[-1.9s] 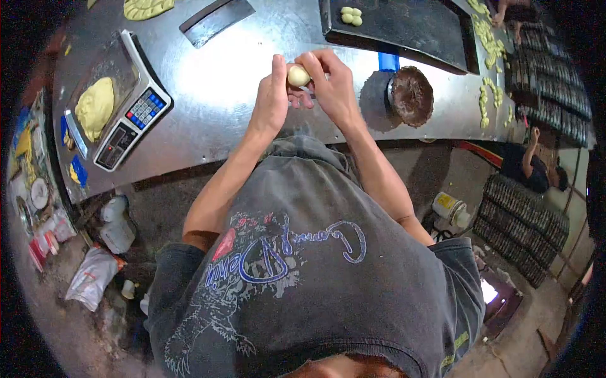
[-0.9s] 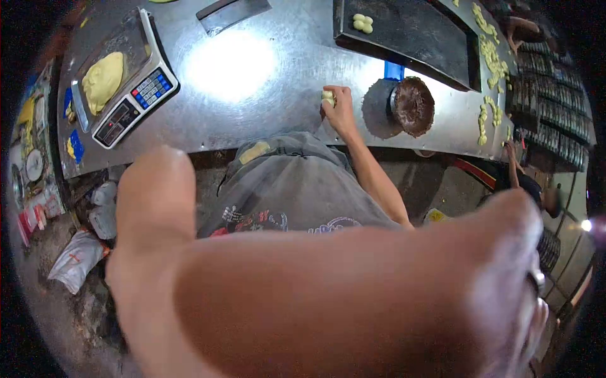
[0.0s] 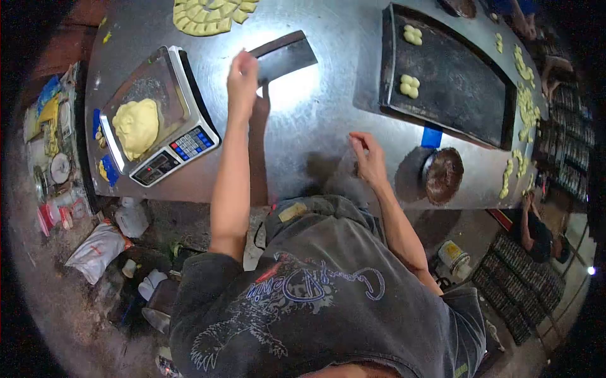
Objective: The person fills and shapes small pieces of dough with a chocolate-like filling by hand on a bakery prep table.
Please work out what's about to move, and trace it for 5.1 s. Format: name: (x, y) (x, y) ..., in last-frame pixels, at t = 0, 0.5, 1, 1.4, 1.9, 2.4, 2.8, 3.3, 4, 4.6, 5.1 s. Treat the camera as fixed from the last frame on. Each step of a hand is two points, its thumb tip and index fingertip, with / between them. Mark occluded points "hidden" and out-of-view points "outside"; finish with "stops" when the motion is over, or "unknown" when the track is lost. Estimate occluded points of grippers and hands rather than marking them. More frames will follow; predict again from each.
strip of cut dough: (201, 29) (210, 24) (326, 171) (327, 172) (341, 178) (329, 173) (323, 173) (324, 171) stops
small dough piece: hidden hidden hidden hidden hidden hidden (360, 201) (356, 188) (417, 227) (446, 233) (436, 185)
left hand: (256, 61)/(246, 52) (203, 20)/(204, 21) (320, 195)/(322, 184) (330, 192)/(332, 174) (333, 190)/(336, 168) (343, 196)/(339, 178) (334, 197)/(332, 180) (341, 202)/(345, 185) (430, 210)/(436, 186) (454, 239)/(464, 220) (415, 184)/(418, 182)
right hand: (355, 142)/(355, 136) (351, 121)/(348, 118) (348, 139)/(344, 135) (347, 174)/(343, 162) (386, 198)/(383, 188) (353, 183)/(353, 178) (365, 209)/(365, 205) (356, 195)/(361, 188) (412, 233)/(421, 222) (453, 221)/(448, 216) (442, 182)/(438, 180)

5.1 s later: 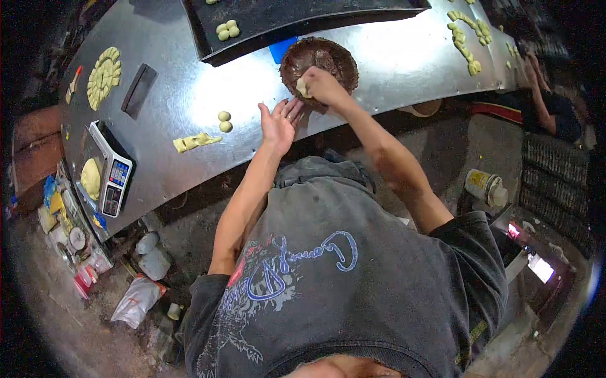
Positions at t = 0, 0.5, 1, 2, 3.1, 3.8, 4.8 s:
small dough piece: (303, 87) (242, 89) (244, 111) (232, 127) stops
small dough piece: hidden hidden hidden hidden hidden (236, 161) (253, 154)
left hand: (257, 101)/(287, 98) (236, 104)/(239, 90) (232, 112)/(240, 106) (219, 126)/(220, 108) (166, 149)/(172, 144) (200, 165)/(191, 146) (282, 154)/(268, 120)
right hand: (303, 78)/(304, 81) (258, 89)/(246, 83) (252, 101)/(251, 104) (220, 120)/(227, 117) (229, 131)/(232, 116) (231, 161)/(235, 154) (257, 137)/(250, 128)

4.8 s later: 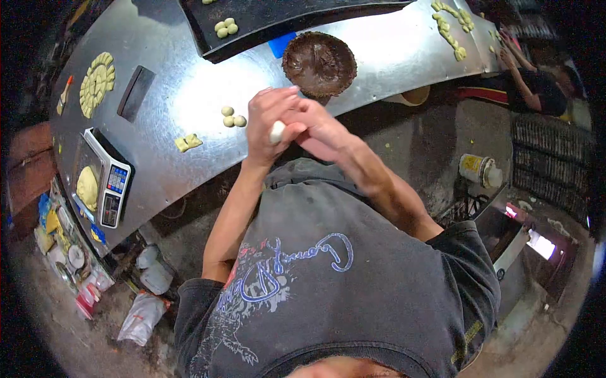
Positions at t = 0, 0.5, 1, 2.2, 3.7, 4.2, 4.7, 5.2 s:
round dough ball: (227, 111) (227, 111) (227, 111) (227, 111) (227, 111) (229, 115) (214, 120) (263, 6)
round dough ball: (229, 121) (229, 121) (229, 121) (229, 121) (229, 121) (229, 120) (214, 124) (265, 7)
small dough piece: (240, 121) (240, 121) (240, 121) (240, 121) (240, 121) (236, 122) (219, 125) (270, 6)
small dough piece: (276, 131) (305, 81) (263, 81) (185, 125) (232, 105) (234, 115) (216, 119) (268, 2)
left hand: (306, 128)/(292, 96) (277, 89)/(290, 90) (269, 98)/(269, 88) (177, 117)/(192, 114) (209, 130)/(198, 117) (228, 126)/(228, 108) (187, 146)/(181, 133) (185, 140)/(183, 131)
right hand: (279, 114)/(270, 108) (303, 80)/(306, 77) (284, 65)/(265, 68) (185, 128)/(194, 119) (233, 114)/(233, 101) (233, 121)/(231, 108) (207, 128)/(210, 118) (252, 13)/(264, 4)

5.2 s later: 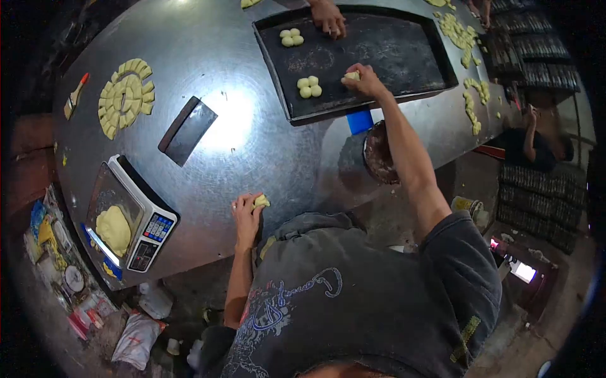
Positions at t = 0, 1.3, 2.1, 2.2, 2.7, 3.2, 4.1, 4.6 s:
strip of cut dough: (258, 201) hidden (270, 165) stops
small dough piece: hidden (410, 179) (404, 223) (401, 203) (384, 168) (385, 204) (419, 221) (424, 213)
left hand: (261, 206)/(259, 195) (313, 183)/(290, 160) (419, 222)/(413, 199) (406, 203)/(397, 183) (368, 178)/(364, 173) (379, 214)/(375, 200) (418, 211)/(415, 206) (430, 215)/(427, 201)
right hand: (340, 81)/(348, 72) (406, 184)/(415, 168) (410, 210)/(400, 206) (407, 197)/(401, 195) (384, 161)/(383, 161) (399, 221)/(393, 197) (418, 234)/(421, 227) (430, 208)/(427, 203)

